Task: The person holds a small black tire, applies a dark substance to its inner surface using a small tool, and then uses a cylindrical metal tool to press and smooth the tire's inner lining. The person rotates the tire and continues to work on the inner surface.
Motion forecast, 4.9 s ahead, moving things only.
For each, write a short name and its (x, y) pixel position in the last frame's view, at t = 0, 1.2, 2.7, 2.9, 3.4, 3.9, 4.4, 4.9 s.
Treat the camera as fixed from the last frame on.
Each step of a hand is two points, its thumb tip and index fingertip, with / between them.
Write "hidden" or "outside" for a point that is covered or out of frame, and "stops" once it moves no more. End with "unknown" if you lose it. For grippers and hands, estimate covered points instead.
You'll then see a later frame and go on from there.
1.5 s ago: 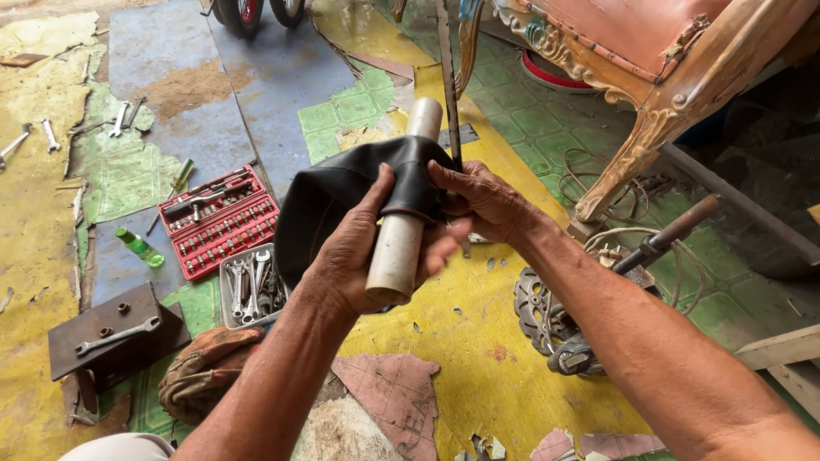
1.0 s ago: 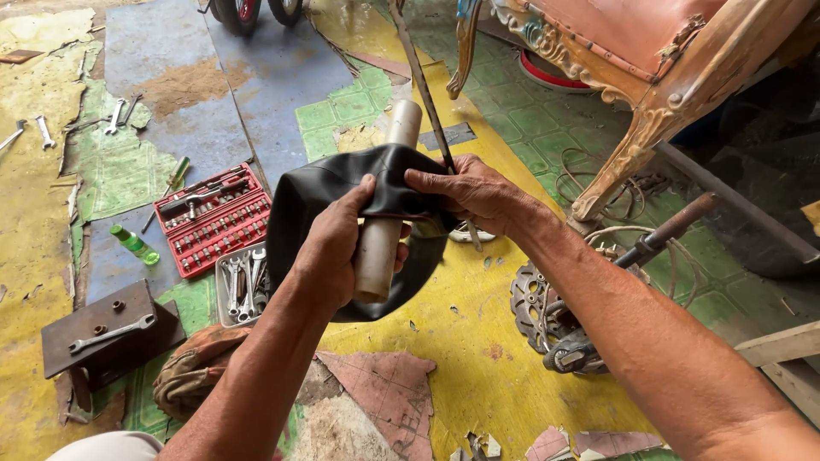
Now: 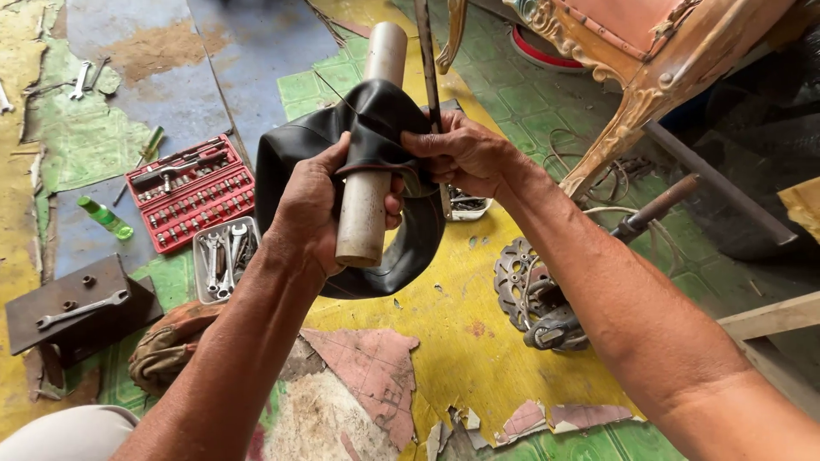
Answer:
black rubber inner tube: (346, 160) (353, 171) (327, 167) (332, 155) (366, 172) (372, 193) (363, 138) (311, 141)
off-white cylindrical pipe: (374, 147) (380, 171) (371, 154) (380, 150) (385, 153) (377, 177) (413, 127) (377, 145)
hacksaw blade: (432, 90) hidden (442, 121) (454, 117) (451, 108) (426, 97) (448, 30) (474, 47)
thin small stick: (333, 90) (333, 90) (333, 90) (333, 90) (333, 90) (333, 90) (394, 94) (428, 97)
left hand: (343, 135)/(383, 155) (352, 143)/(378, 178) (339, 132)/(383, 169) (346, 125)/(384, 163) (359, 134)/(398, 160) (361, 159)/(391, 174) (375, 95)/(453, 99) (349, 104)/(392, 126)
right hand: (414, 136)/(415, 145) (392, 124)/(414, 102) (404, 150)/(389, 144) (420, 146)/(412, 151) (428, 152)/(399, 123) (406, 169)/(413, 163) (419, 101)/(396, 97) (434, 109)/(431, 109)

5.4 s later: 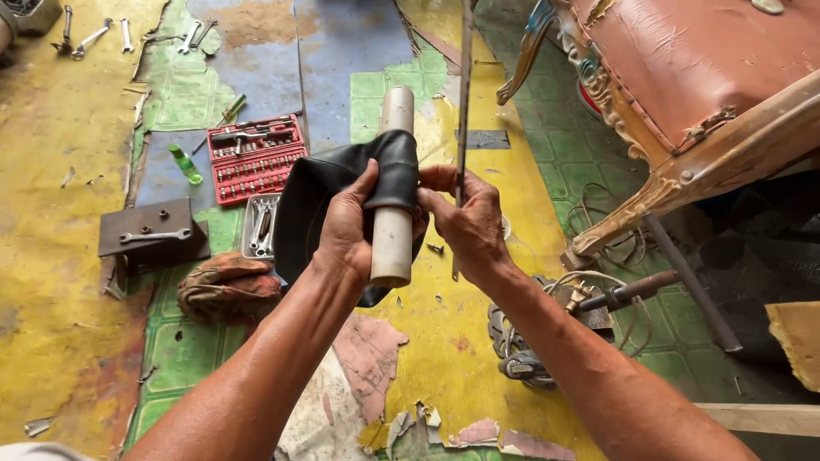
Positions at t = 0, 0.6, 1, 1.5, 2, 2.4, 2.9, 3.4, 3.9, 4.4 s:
black rubber inner tube: (343, 190) (355, 183) (362, 169) (367, 170) (301, 169) (262, 166) (294, 168) (323, 175) (309, 185) (326, 187)
off-white cylindrical pipe: (395, 188) (404, 190) (417, 178) (413, 177) (353, 162) (313, 154) (340, 163) (371, 178) (358, 181) (367, 210)
hacksaw blade: (463, 134) (451, 127) (454, 89) (468, 90) (364, 17) (383, 28) (407, 136) (418, 133) (462, 170) (389, 81)
left hand: (366, 159)/(400, 176) (370, 157)/(426, 172) (384, 145)/(435, 169) (377, 145)/(429, 180) (312, 148)/(368, 174) (265, 143)/(327, 164) (293, 144)/(352, 175) (338, 154)/(379, 186) (343, 172)/(364, 182) (363, 175)/(382, 197)
right hand: (419, 191)/(419, 177) (438, 177)/(422, 168) (436, 171)/(425, 170) (438, 171)/(439, 171) (372, 68)/(379, 66) (370, 7)/(383, 20) (382, 151)/(364, 140) (400, 172)/(393, 169) (419, 161)/(423, 146) (411, 193)/(380, 150)

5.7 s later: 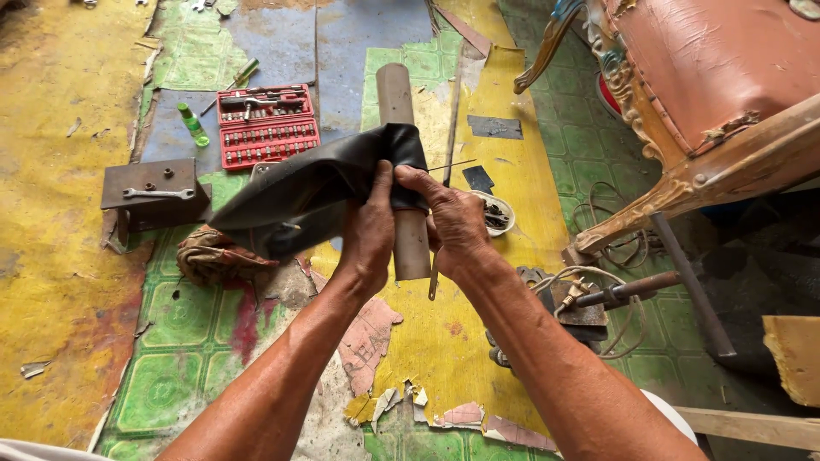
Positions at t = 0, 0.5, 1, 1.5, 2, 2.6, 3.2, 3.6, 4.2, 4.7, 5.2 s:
black rubber inner tube: (331, 182) (328, 173) (346, 170) (364, 163) (352, 160) (341, 174) (342, 191) (339, 211) (337, 231) (340, 243) (342, 246)
off-white cylindrical pipe: (402, 173) (381, 180) (382, 178) (397, 167) (412, 162) (402, 179) (398, 206) (392, 223) (387, 241) (385, 252) (384, 257)
hacksaw blade: (448, 160) (437, 151) (459, 156) (465, 107) (469, 100) (470, 137) (476, 131) (428, 124) (443, 172) (461, 182) (506, 177)
thin small stick: (448, 165) (448, 165) (448, 165) (448, 165) (448, 165) (448, 165) hidden hidden (405, 197) (422, 200) hidden
left hand: (383, 162)/(400, 171) (377, 138)/(393, 159) (353, 136)/(410, 165) (366, 123)/(441, 136) (374, 117)/(440, 142) (373, 126)/(433, 175) (377, 164)/(411, 185) (375, 183)/(412, 204) (368, 199)/(402, 217) (365, 214)/(401, 238) (365, 219)/(403, 250)
right hand: (405, 173)/(407, 184) (375, 177)/(387, 187) (433, 171)/(422, 157) (434, 152)/(427, 139) (433, 153)/(428, 124) (441, 160)/(438, 161) (428, 194)/(431, 186) (407, 202)/(407, 192) (408, 206)/(411, 206) (427, 209)/(429, 208) (493, 188)/(494, 196)

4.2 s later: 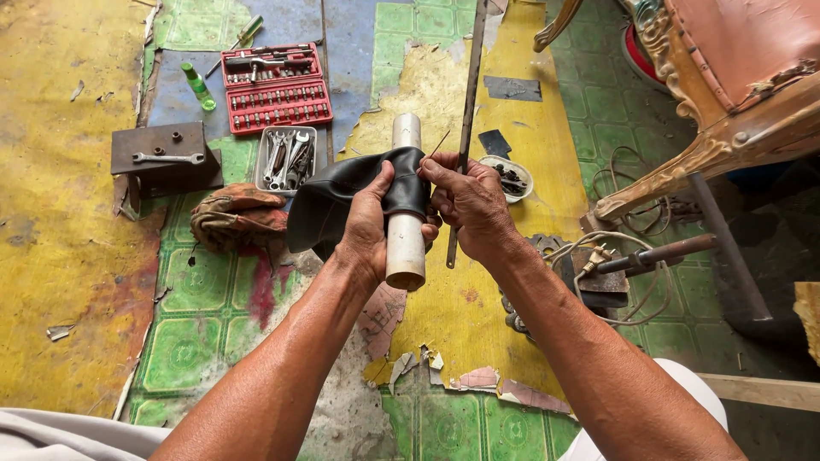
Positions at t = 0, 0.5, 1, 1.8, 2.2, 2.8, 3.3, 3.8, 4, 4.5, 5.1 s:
black rubber inner tube: (355, 192) (357, 205) (359, 209) (381, 188) (381, 190) (378, 184) (380, 180) (384, 173) stops
off-white cylindrical pipe: (406, 202) (403, 215) (402, 219) (424, 201) (424, 200) (422, 200) (424, 196) (431, 192) stops
hacksaw blade: (466, 128) (483, 140) (527, 137) (439, 135) (435, 141) (551, 161) (446, 154) (461, 156) (445, 165) (457, 152) (475, 178)
left hand: (387, 159)/(421, 177) (383, 175)/(419, 200) (383, 180)/(422, 213) (405, 156)/(447, 188) (406, 158)/(449, 189) (401, 158)/(443, 189) (405, 155)/(445, 186) (412, 141)/(456, 174) (416, 143)/(458, 177) (418, 142)/(452, 175) (414, 143)/(452, 172)
right hand: (429, 165)/(432, 165) (447, 170)/(449, 169) (514, 149)/(514, 158) (475, 184)/(469, 191) (468, 186)/(463, 196) (517, 154)/(507, 139) (480, 181)/(476, 172) (485, 162)/(480, 158) (484, 158)/(479, 157) (485, 161)/(481, 158) (488, 170)/(483, 165)

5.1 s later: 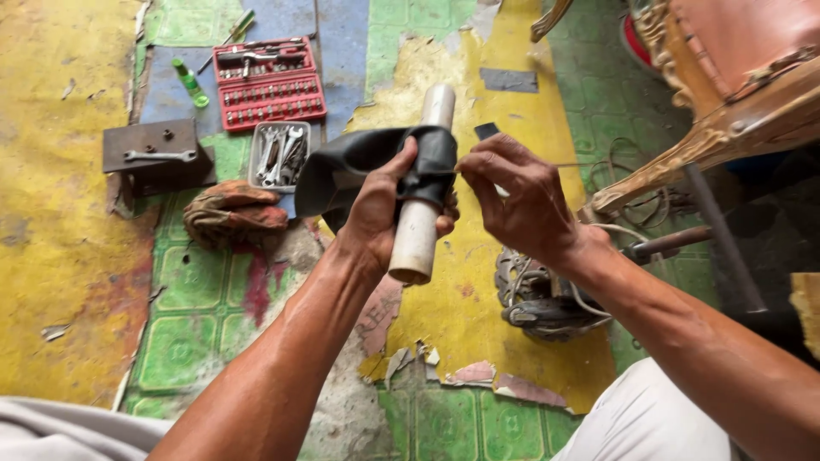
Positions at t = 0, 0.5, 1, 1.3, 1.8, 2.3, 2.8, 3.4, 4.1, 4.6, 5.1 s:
black rubber inner tube: (372, 166) (382, 162) (383, 162) (384, 159) (383, 153) (387, 153) (381, 155) (377, 154) (379, 154) (393, 152) (399, 157)
off-white cylindrical pipe: (424, 186) (428, 184) (428, 180) (430, 178) (430, 176) (433, 176) (432, 178) (430, 176) (432, 173) stops
hacksaw blade: (468, 170) (461, 165) (452, 164) (459, 151) (486, 148) (479, 148) (477, 136) (455, 143) (459, 138) (463, 141) (477, 154)
left hand: (406, 136)/(445, 165) (409, 133)/(453, 168) (409, 130)/(456, 163) (412, 130)/(459, 168) (413, 124)/(457, 155) (414, 123)/(461, 164) (415, 125)/(455, 160) (416, 124)/(450, 155) (416, 125)/(451, 156) (419, 123)/(466, 152) (416, 121)/(469, 151)
right hand: (482, 162)/(476, 157) (484, 157)/(477, 153) (484, 155)/(479, 149) (483, 153)/(477, 147) (492, 145)/(484, 142) (487, 143)/(480, 143) (487, 141)/(475, 137) (481, 141)/(467, 138) (491, 143)/(479, 147) stops

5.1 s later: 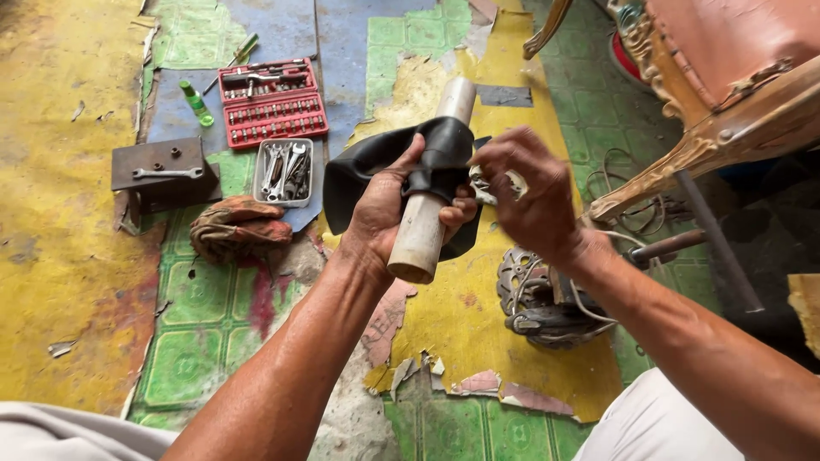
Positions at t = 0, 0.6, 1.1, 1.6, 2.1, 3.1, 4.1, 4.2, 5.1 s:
black rubber inner tube: (400, 169) (398, 169) (383, 166) (390, 172) (401, 171) (399, 172) (407, 168) (409, 170) (410, 176)
hacksaw blade: (474, 164) (466, 163) (468, 153) (474, 152) (470, 156) (460, 153) (459, 161) (477, 165) (472, 170)
left hand: (415, 134)/(467, 161) (417, 136)/(462, 162) (422, 136)/(455, 165) (427, 143)/(460, 171) (424, 140)/(467, 167) (423, 140)/(466, 171) (433, 140)/(473, 168) (431, 138)/(474, 165) (427, 143)/(471, 176)

